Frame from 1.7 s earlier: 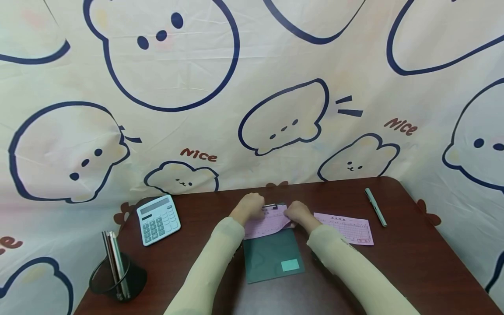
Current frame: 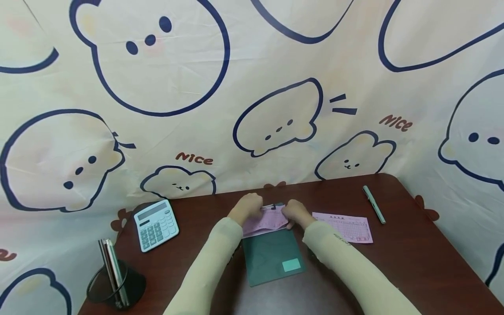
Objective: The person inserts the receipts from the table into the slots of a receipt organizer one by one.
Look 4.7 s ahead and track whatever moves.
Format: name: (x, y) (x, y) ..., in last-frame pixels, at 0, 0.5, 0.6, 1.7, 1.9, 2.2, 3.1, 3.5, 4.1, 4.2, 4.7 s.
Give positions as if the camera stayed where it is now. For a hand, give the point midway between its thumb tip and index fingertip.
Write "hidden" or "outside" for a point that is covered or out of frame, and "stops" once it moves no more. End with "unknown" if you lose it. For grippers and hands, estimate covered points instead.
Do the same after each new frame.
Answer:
pink paper receipt: (344, 227) (344, 227) (344, 227) (344, 227) (341, 227) (341, 227) (333, 220) (303, 203) (267, 233) stops
right hand: (281, 211) (281, 211) (285, 210) (350, 219) (352, 221) (354, 223) (347, 202) (316, 192) (283, 222) (283, 222) (284, 230)

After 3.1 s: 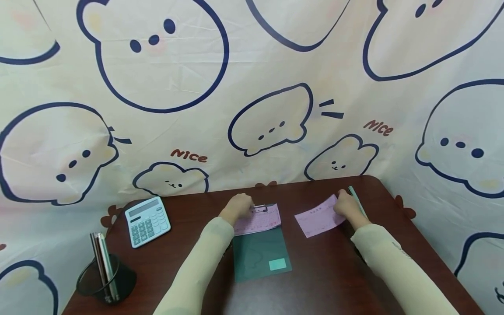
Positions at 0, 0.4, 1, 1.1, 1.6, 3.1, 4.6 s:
pink paper receipt: (320, 217) (293, 200) (258, 229) (257, 229) (257, 227) (258, 222) hidden
right hand: (334, 200) (305, 191) (274, 218) (273, 219) (274, 226) (275, 223) unknown

